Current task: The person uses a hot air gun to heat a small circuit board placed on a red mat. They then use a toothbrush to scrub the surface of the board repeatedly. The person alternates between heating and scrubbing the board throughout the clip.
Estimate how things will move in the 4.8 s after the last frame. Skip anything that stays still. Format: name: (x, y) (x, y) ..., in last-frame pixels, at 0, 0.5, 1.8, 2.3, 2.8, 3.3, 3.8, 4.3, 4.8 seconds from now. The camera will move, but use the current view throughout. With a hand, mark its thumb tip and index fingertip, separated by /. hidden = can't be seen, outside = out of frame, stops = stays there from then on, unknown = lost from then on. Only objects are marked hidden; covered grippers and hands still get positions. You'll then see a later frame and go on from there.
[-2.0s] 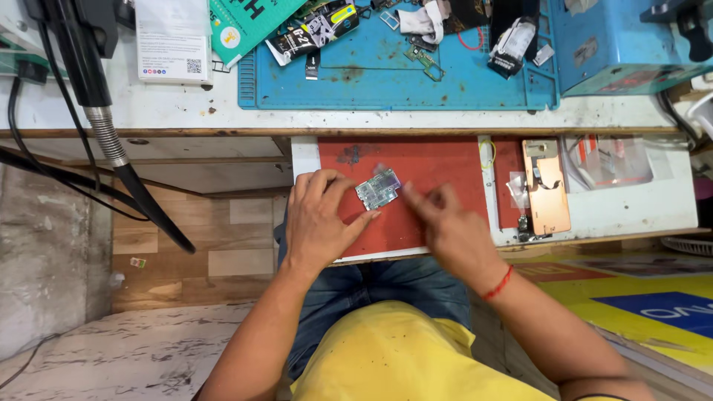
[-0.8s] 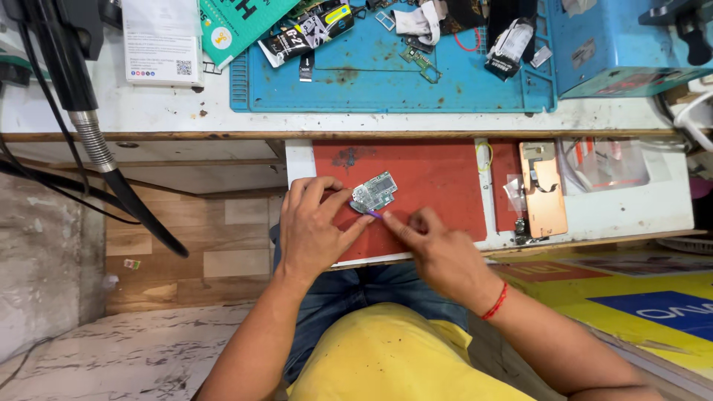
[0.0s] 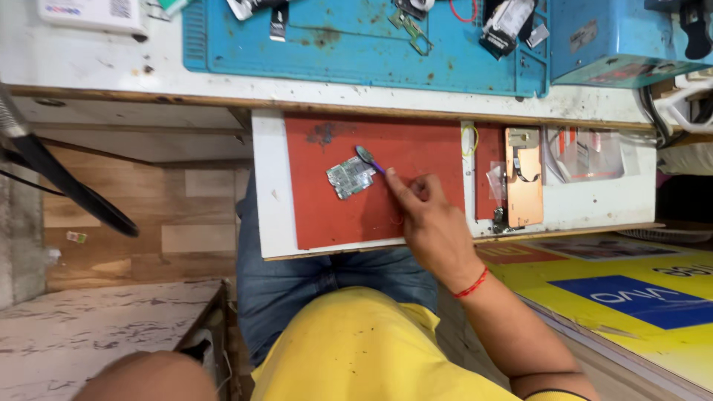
purple toothbrush: (375, 165) (383, 234) (365, 225) (346, 269) (326, 252) (322, 232) (353, 216) (346, 228) (352, 235)
left hand: (434, 398)/(440, 336) (394, 315)/(384, 262) (335, 259)/(317, 233) (344, 292)/(326, 263) unknown
right hand: (408, 206)/(386, 170) (420, 272)/(397, 239) (392, 261)/(374, 231) (390, 300)/(367, 270) (359, 282)/(342, 262) (345, 259)/(332, 241) (381, 240)/(363, 217) (381, 246)/(359, 222) (379, 265)/(357, 239)

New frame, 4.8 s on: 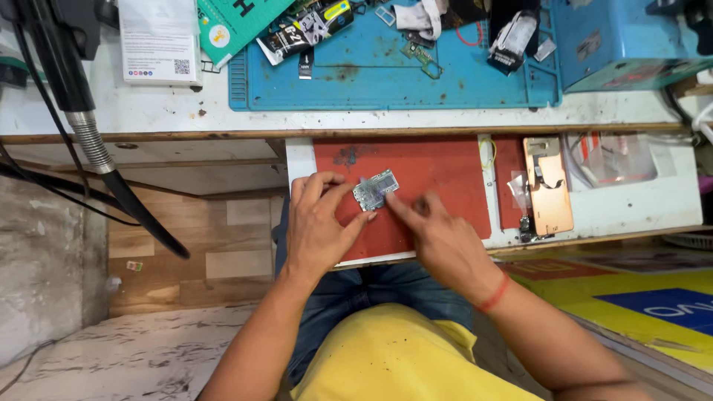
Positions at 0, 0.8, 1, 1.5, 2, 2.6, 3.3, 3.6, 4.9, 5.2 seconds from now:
purple toothbrush: (382, 192) (358, 214) (364, 222) (362, 220) (380, 216) (388, 227) (368, 222) (370, 210) (377, 242) (361, 252)
left hand: (369, 213)/(353, 182) (357, 226)/(337, 202) (360, 232)/(339, 209) (358, 231)/(337, 209) (356, 232)/(337, 211) (359, 245)/(345, 222) (358, 235)/(343, 208) (361, 235)/(347, 210) (365, 266)/(349, 244) (362, 261)/(346, 241)
right hand: (420, 231)/(388, 196) (406, 241)/(377, 209) (404, 249)/(383, 216) (407, 243)/(381, 210) (415, 248)/(389, 214) (420, 257)/(399, 223) (409, 242)/(377, 212) (411, 250)/(378, 220) (405, 279)/(381, 249) (402, 272)/(377, 245)

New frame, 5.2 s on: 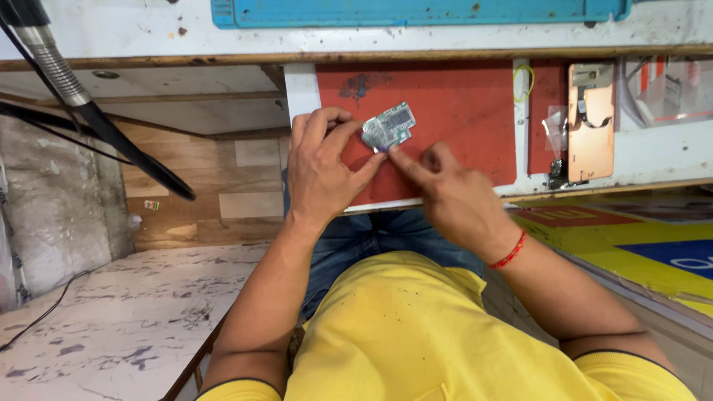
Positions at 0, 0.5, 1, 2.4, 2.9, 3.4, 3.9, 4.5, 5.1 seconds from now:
purple toothbrush: (382, 146) (367, 141) (379, 151) (378, 136) (382, 138) (407, 107) (372, 129) (369, 131) (389, 108)
left hand: (383, 156)/(362, 126) (367, 149)/(347, 120) (369, 168)/(351, 143) (366, 157)/(345, 130) (364, 158)/(345, 131) (363, 149)/(345, 124) stops
right hand: (435, 173)/(403, 136) (416, 162)/(387, 129) (422, 181)/(389, 149) (416, 175)/(386, 142) (415, 179)/(385, 144) (417, 155)/(401, 121) (409, 159)/(383, 125) (412, 156)/(383, 124) (420, 157)/(389, 124)

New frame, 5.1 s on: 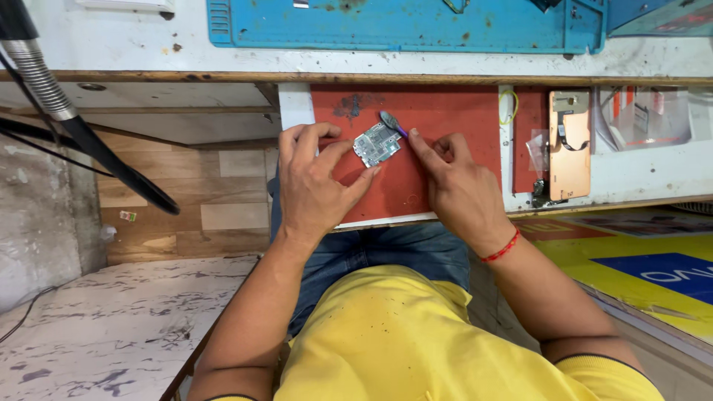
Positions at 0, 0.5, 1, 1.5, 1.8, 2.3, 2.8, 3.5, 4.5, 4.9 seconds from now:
purple toothbrush: (399, 129) (398, 150) (384, 176) (377, 179) (386, 161) (393, 119) (373, 139) (372, 139) (378, 128) (378, 130)
left hand: (371, 172)/(351, 145) (373, 177)/(354, 151) (377, 185)/(358, 158) (374, 185)/(353, 149) (372, 178)/(351, 150) (368, 166)/(343, 138) (361, 159)/(336, 131) (361, 147)/(336, 110) (359, 145)/(341, 112) (361, 150)/(342, 120)
right hand: (431, 183)/(399, 147) (435, 194)/(407, 157) (430, 199)/(400, 164) (426, 203)/(396, 168) (430, 195)/(400, 158) (420, 171)/(395, 131) (411, 170)/(386, 134) (410, 167)/(383, 132) (418, 157)/(388, 121) (415, 160)/(386, 126)

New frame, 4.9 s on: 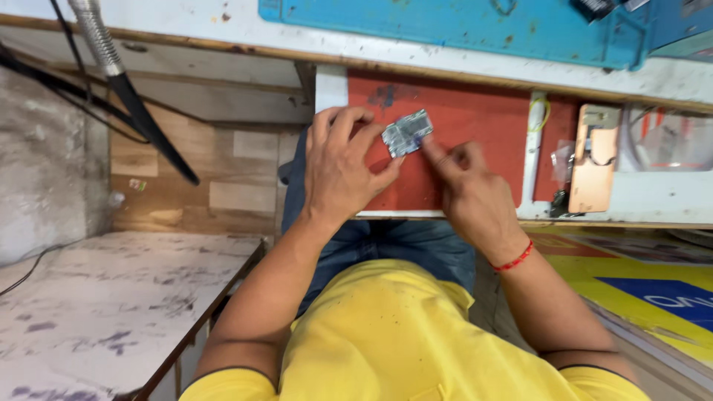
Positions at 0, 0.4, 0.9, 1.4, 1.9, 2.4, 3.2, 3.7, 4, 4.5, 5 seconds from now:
purple toothbrush: (418, 140) (421, 146) (428, 148) (422, 147) (407, 144) (410, 149) (410, 156) (419, 145) (413, 155) (411, 163) (407, 160)
left hand: (398, 160)/(384, 127) (396, 174)/(383, 146) (393, 186)/(382, 162) (392, 181)/(380, 156) (387, 178)/(376, 153) (381, 180)/(372, 155) (380, 180)/(370, 155) (384, 177)/(374, 152) (386, 180)/(377, 156) stops
right hand: (452, 175)/(427, 138) (445, 190)/(422, 157) (445, 197)/(424, 161) (441, 195)/(421, 161) (438, 195)/(417, 156) (432, 194)/(416, 157) (437, 195)/(418, 155) (439, 190)/(422, 153) (444, 194)/(424, 156) (436, 198)/(421, 161) (438, 198)/(413, 164)

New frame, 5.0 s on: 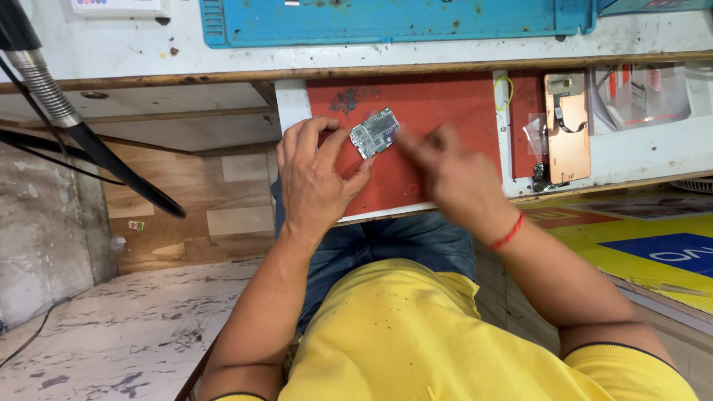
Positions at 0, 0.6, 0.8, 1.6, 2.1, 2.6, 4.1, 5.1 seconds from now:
purple toothbrush: (389, 131) (378, 162) (404, 130) (409, 129) (405, 109) (399, 126) (408, 141) (387, 154)
left hand: (367, 164)/(349, 133) (373, 173)/(355, 143) (374, 171)/(356, 142) (415, 181)/(399, 149) unknown
right hand: (432, 171)/(396, 134) (431, 186)/(398, 152) (435, 174)/(410, 139) (443, 162)/(422, 128) (438, 138)/(417, 111) (423, 149)/(409, 128) (431, 183)/(407, 154) (419, 188)/(395, 159)

